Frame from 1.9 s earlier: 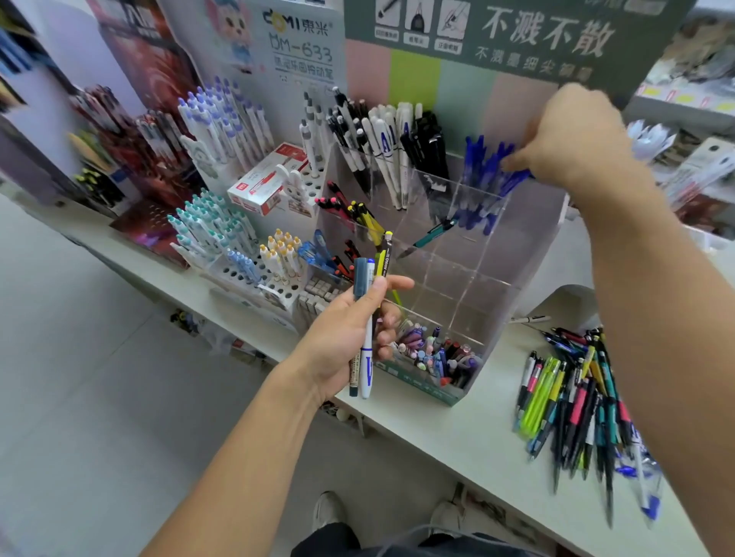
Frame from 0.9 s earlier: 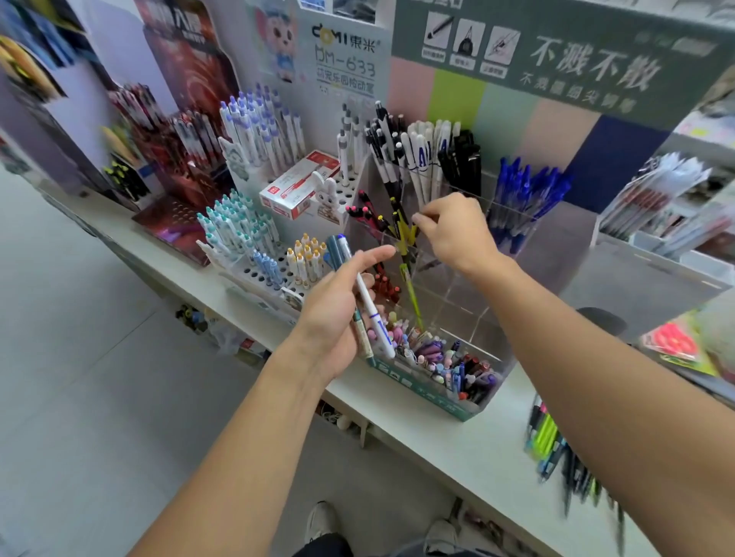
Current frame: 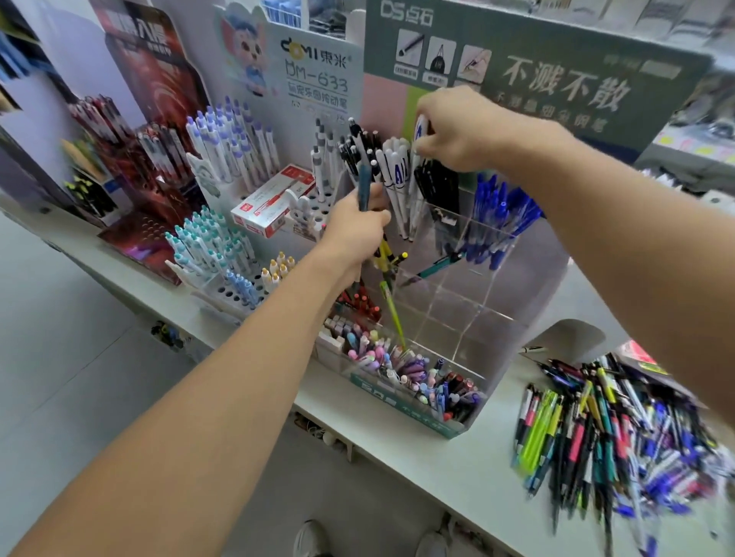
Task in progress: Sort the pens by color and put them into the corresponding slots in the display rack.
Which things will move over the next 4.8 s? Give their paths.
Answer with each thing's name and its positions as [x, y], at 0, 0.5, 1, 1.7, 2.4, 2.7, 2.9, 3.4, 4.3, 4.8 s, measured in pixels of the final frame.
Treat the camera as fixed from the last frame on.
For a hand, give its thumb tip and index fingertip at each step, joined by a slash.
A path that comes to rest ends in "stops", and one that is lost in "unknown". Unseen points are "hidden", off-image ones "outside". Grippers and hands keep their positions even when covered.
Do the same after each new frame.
dark pen with gray-blue cap: [363, 224] [386, 254] [429, 293] [439, 344] [433, 332] stops
white pen with blue clip: [532, 349] [532, 349] [532, 349] [532, 349] [532, 349] [532, 349] [532, 349] [532, 349] [532, 349] [505, 374]
bunch of light blue pens: hidden hidden hidden hidden hidden hidden hidden hidden [531, 407] [509, 427]
yellow and black pen: [550, 434] [550, 434] [550, 434] [550, 434] [550, 434] [550, 434] [550, 434] [539, 426] [518, 411] [503, 444]
bunch of lime green pens: [537, 432] [537, 432] [537, 432] [537, 432] [537, 432] [537, 432] [537, 432] [544, 417] [511, 404] [489, 430]
left hand: [381, 212]/[379, 187] [396, 253]/[412, 240] [412, 298]/[419, 305] [400, 353]/[398, 320] [464, 322]/[468, 319] [567, 404]/[570, 403] [555, 450]/[512, 407] [560, 449]/[520, 402] [508, 429]/[504, 432] [489, 465]/[486, 470]
right hand: [424, 136]/[438, 139] [411, 182]/[421, 196] [464, 266]/[460, 281] [430, 326]/[441, 335] [510, 333]/[505, 330] [620, 391]/[619, 404] [574, 477]/[591, 506] [609, 461]/[608, 471] [567, 418]/[563, 418] [517, 372]/[503, 364]

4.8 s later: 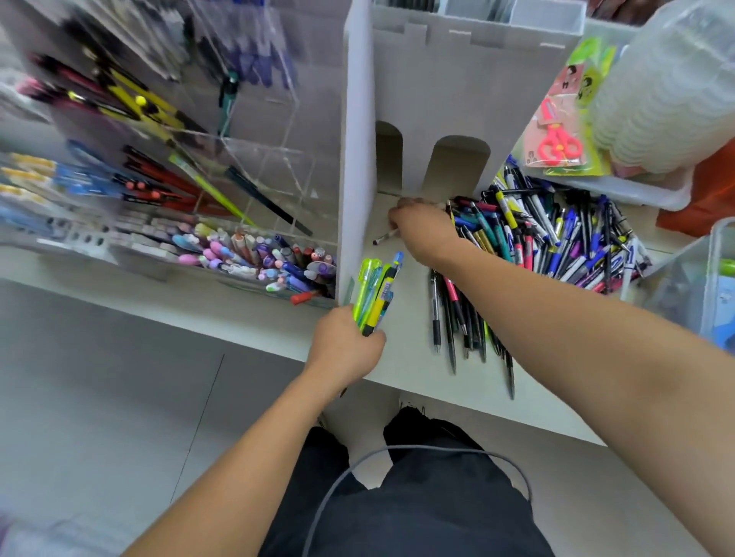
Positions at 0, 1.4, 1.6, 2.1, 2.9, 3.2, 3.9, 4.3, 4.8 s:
white pen with blue clip: [396, 230] outside outside hidden hidden hidden hidden hidden hidden
bunch of light blue pens: [385, 287] [17, 169] [20, 170] outside [201, 252] [158, 252] [127, 231] [58, 127] outside
yellow and black pen: [377, 308] outside outside outside [121, 271] [90, 285] [11, 303] outside outside
bunch of lime green pens: [364, 296] outside [7, 227] outside [146, 297] [120, 310] [62, 320] outside outside
teal and black pen: hidden hidden [53, 237] [13, 254] [172, 318] [143, 330] [83, 329] [22, 345] outside
left hand: [372, 331]/[359, 339] [75, 190]/[71, 213] [89, 208]/[78, 209] [43, 216]/[51, 208] [196, 282]/[228, 275] [179, 303]/[193, 288] [108, 307]/[139, 287] [30, 296]/[36, 320] outside/[8, 349]
right hand: [412, 223]/[399, 219] outside outside outside [205, 213]/[205, 154] [127, 228]/[130, 171] [88, 155]/[92, 170] [5, 20]/[25, 52] outside

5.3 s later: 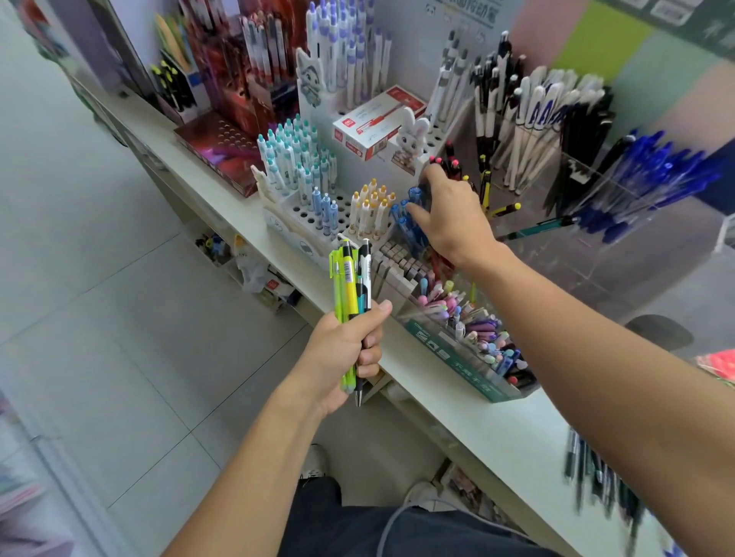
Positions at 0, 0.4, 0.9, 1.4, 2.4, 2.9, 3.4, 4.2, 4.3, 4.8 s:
white and black pen: [365, 285] [398, 286] [486, 268] [550, 26] [492, 86] hidden hidden hidden hidden hidden
yellow and black pen: [350, 299] [367, 296] [447, 278] [444, 202] [438, 210] [471, 251] [559, 159] hidden hidden hidden
bunch of lime green pens: [342, 318] [369, 317] [459, 293] [449, 222] [448, 226] [464, 260] [454, 281] [509, 299] [513, 303] [520, 311]
light blue pen: hidden hidden hidden hidden hidden hidden [453, 253] [505, 286] [506, 288] [508, 315]
pink and black pen: hidden hidden [474, 278] [469, 201] [474, 214] hidden hidden [509, 301] [513, 304] hidden
teal and black pen: [361, 333] [378, 334] [452, 315] [454, 242] [453, 254] [467, 277] [456, 302] [502, 338] [502, 340] [490, 348]
left hand: [391, 303]/[374, 314] [409, 315]/[401, 313] [489, 300]/[478, 310] [486, 214]/[469, 229] [477, 245]/[484, 234] [507, 290]/[476, 273] [466, 271]/[473, 276] [526, 319]/[529, 302] [529, 323]/[528, 313] [516, 347]/[519, 339]
right hand: [413, 203]/[423, 184] [434, 211]/[427, 187] [488, 245]/[489, 269] outside [497, 71]/[510, 75] [493, 195]/[509, 212] [573, 153]/[571, 141] [535, 266]/[528, 271] [559, 268]/[550, 267] [536, 273]/[528, 288]

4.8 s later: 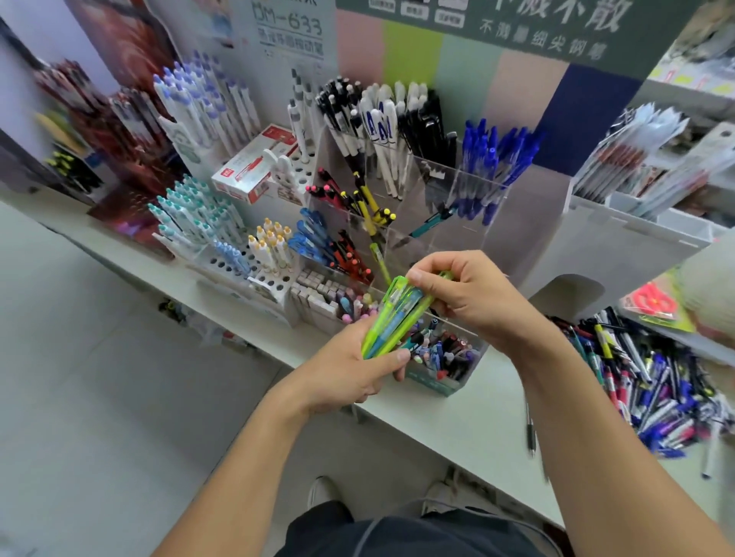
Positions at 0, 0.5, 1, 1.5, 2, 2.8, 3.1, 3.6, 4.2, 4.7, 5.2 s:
bunch of lime green pens: [396, 317] [376, 338] [404, 335] [446, 247] [386, 275] stops
light blue pen: [394, 322] [371, 345] [405, 335] [353, 331] [341, 315] [352, 245] [312, 224] [306, 242] hidden hidden hidden
pink and black pen: hidden hidden hidden [352, 346] [349, 327] [324, 330] [288, 311] [293, 295] [313, 251] [336, 186] hidden
teal and black pen: [387, 357] [377, 369] [367, 380] [343, 376] [339, 366] [321, 351] [289, 350] [280, 332] [288, 301] [313, 288] [398, 265]
left hand: [408, 350]/[409, 342] [390, 365]/[385, 370] [387, 352]/[406, 352] [349, 340]/[378, 355] [348, 330]/[373, 341] [347, 338]/[351, 328] [303, 325]/[300, 334] [292, 301]/[317, 300] [297, 286]/[317, 292] [307, 289]/[318, 272] [388, 274]/[396, 260]
right hand: [408, 276]/[406, 291] [381, 302]/[376, 310] [419, 282]/[412, 303] [477, 203]/[468, 210] [379, 252]/[388, 251] [360, 209]/[357, 226] [316, 220]/[319, 217] [317, 241]/[319, 236] [319, 208]/[321, 228] [340, 179]/[337, 172] [420, 229]/[404, 249]

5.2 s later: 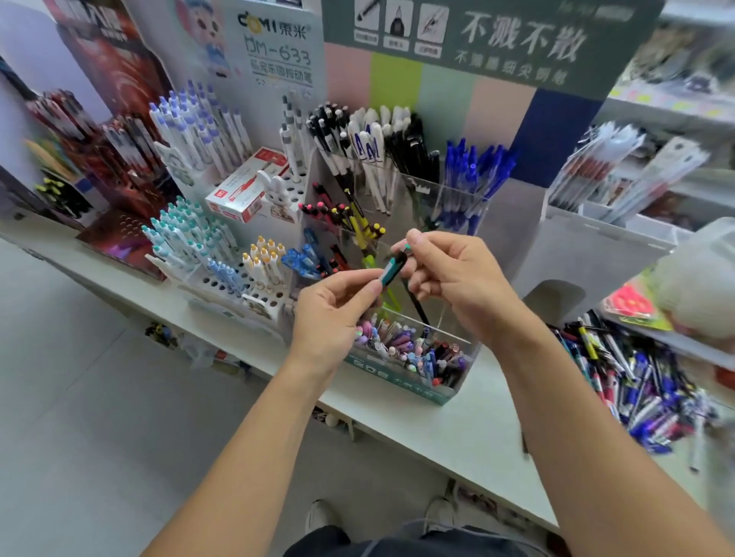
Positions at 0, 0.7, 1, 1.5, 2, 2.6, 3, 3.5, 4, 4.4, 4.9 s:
teal and black pen: [388, 276] [411, 243] [428, 248] hidden hidden hidden hidden hidden hidden hidden hidden
bunch of mostly black pens: [545, 413] [545, 413] [545, 413] [553, 409] [543, 409] [540, 404] [520, 394] [505, 407] [521, 417] [531, 402] [487, 376]
translucent pale green pen: hidden hidden hidden hidden hidden hidden hidden hidden [550, 392] [562, 368] [520, 315]
teal and black pen: hidden hidden hidden hidden hidden hidden hidden hidden [537, 394] [544, 378] [497, 340]
left hand: [379, 285]/[386, 271] [399, 287]/[401, 277] [475, 325]/[480, 319] [575, 418]/[508, 395] [551, 417]/[508, 382] [560, 425]/[507, 383] [519, 404]/[507, 392] [516, 406]/[505, 409] [543, 422]/[541, 421] [572, 399]/[548, 404] [520, 373]/[504, 377]
right hand: [408, 241]/[394, 261] [425, 222]/[418, 212] [532, 266]/[527, 266] [613, 416]/[615, 429] [567, 461]/[578, 476] [584, 452]/[580, 460] [546, 445]/[565, 460] [555, 436]/[565, 448] [573, 427]/[571, 437] [562, 422]/[566, 434] [541, 356]/[536, 362]

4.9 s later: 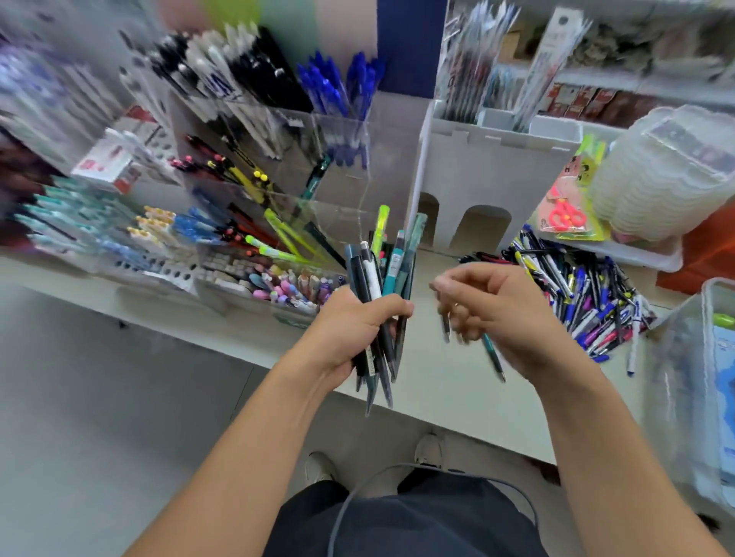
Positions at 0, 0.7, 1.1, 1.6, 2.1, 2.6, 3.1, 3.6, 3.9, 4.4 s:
bunch of mostly black pens: [377, 316] [269, 321] [224, 312] [221, 319] [229, 327] [234, 330] [232, 328] [238, 307] [241, 300] [224, 285]
translucent pale green pen: [411, 247] [346, 199] [354, 224] [318, 248] [310, 251] stops
teal and black pen: [392, 278] [306, 256] [251, 256] [251, 258] [360, 231] [324, 292] [323, 297] [305, 278] [309, 266] [289, 248]
teal and black pen: hidden hidden hidden hidden [267, 282] [271, 286] [275, 290] [279, 274] [282, 261] [260, 236]
left hand: [416, 308]/[403, 315] [325, 314]/[320, 306] [276, 292]/[277, 286] [277, 294]/[281, 289] [295, 315]/[298, 308] [290, 317]/[299, 302] [292, 293]/[299, 299] [270, 264]/[301, 272] [273, 262]/[300, 268] [256, 259]/[276, 262]
right hand: [431, 287]/[429, 294] [366, 166]/[359, 172] [368, 212]/[367, 202] [313, 243]/[325, 233] [344, 174]/[330, 188] [267, 266]/[273, 260] [273, 267]/[286, 276] [276, 230]/[281, 240] [285, 213]/[285, 225] [273, 184]/[273, 195]

